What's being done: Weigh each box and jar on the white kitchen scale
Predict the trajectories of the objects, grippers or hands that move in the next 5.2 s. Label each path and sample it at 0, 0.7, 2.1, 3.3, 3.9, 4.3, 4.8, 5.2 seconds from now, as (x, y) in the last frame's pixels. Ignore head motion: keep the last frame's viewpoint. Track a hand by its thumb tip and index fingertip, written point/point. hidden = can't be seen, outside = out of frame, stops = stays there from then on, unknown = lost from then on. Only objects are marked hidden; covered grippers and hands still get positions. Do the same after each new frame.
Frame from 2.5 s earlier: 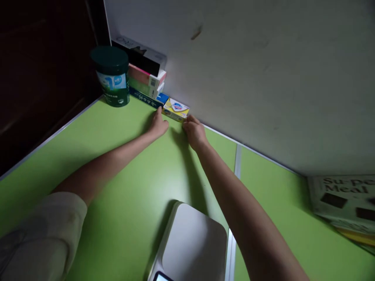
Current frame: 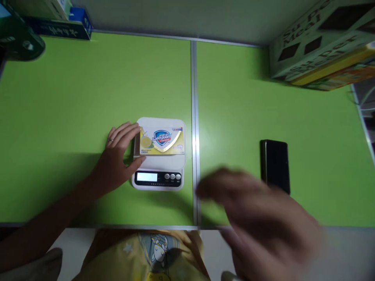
yellow and white soap box: (162, 140) (302, 133) outside stops
dark green jar with lid: hidden hidden hidden outside (146, 91) (168, 128) (163, 125) (170, 123)
left hand: (142, 154)/(143, 129) (282, 144)/(280, 110) (314, 111)/(339, 95) (3, 48)/outside unknown
right hand: (192, 189)/(183, 159) (342, 153)/(351, 115) outside outside (142, 141)/(155, 52) (172, 176)/(193, 96) (196, 176)/(221, 98) (166, 176)/(198, 85)

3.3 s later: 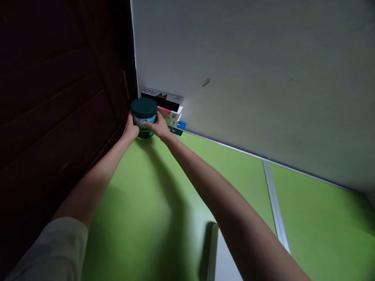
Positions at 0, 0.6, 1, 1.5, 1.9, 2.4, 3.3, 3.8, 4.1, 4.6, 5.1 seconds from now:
dark green jar with lid: (144, 117) outside outside outside outside hidden outside outside stops
silver and black R&O toothpaste box: (162, 98) (162, 98) (162, 98) (162, 98) (162, 98) (162, 98) (162, 98) (162, 98) (162, 98) (163, 100) (208, 141)
right hand: (143, 123)/(152, 111) outside outside outside outside unknown

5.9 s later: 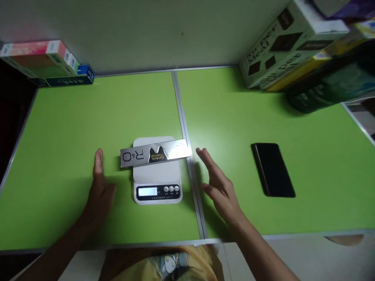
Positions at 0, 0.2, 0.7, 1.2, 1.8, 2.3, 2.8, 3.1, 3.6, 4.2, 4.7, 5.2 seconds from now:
silver and black R&O toothpaste box: (156, 153) (156, 153) (155, 152) (212, 144) outside outside (364, 19) stops
pink and white toothpaste box: (35, 54) (35, 54) (35, 54) (35, 54) (35, 54) (35, 54) (35, 54) (35, 54) (33, 59) (88, 89) (154, 155) (154, 157)
left hand: (115, 182)/(99, 150) (110, 185)/(97, 154) (126, 172)/(114, 142) (188, 153)/(182, 137) outside (355, 7)/outside (211, 122)/(218, 112) (134, 115)/(139, 104) unknown
right hand: (199, 179)/(201, 150) (202, 178)/(205, 152) (187, 163)/(187, 135) (270, 154)/(270, 126) outside outside (228, 116)/(212, 119) (137, 114)/(123, 108) (65, 70)/(56, 57) (126, 117)/(122, 83) (192, 191)/(193, 159) (208, 169)/(206, 145)

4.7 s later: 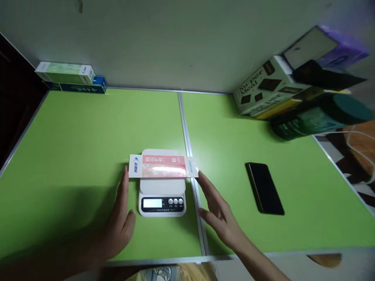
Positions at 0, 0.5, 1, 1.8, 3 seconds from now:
pink and white toothpaste box: (163, 166) (164, 169) (162, 167) outside (337, 53)
left hand: (132, 209)/(132, 173) (121, 184)/(107, 148) (135, 179)/(133, 157) outside (186, 136)/(190, 123)
right hand: (199, 205)/(200, 173) (217, 184)/(213, 161) (196, 180)/(191, 153) outside (193, 133)/(182, 127)

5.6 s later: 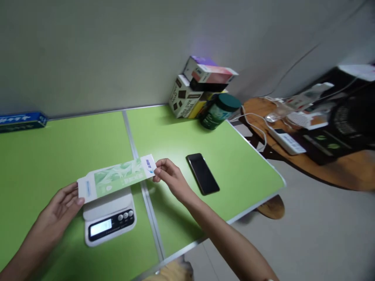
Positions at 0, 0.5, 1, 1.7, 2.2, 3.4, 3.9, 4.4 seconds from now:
light green and white toothpaste box: (117, 178) (221, 126) (234, 90) (211, 117) (196, 132) (205, 53) (207, 56) (207, 56)
right hand: (154, 169)/(156, 168) (244, 126)/(243, 129) (249, 93)/(249, 90) (186, 127)/(182, 125) (205, 139)/(203, 132) (218, 50)/(220, 54) (234, 69)/(234, 71) (233, 68)/(229, 71)

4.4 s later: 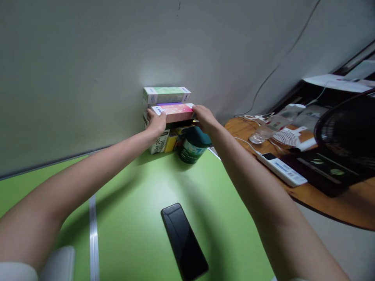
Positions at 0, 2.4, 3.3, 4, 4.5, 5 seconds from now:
blue toothpaste box: hidden outside outside (118, 236) (180, 96) (176, 102)
left hand: (163, 110)/(148, 107) outside outside outside/(40, 255) (152, 122)/(148, 93) (149, 133)/(141, 102)
right hand: (190, 108)/(188, 110) outside/(91, 262) outside/(89, 264) (174, 250)/(173, 216) (209, 97)/(204, 100) (212, 104)/(207, 108)

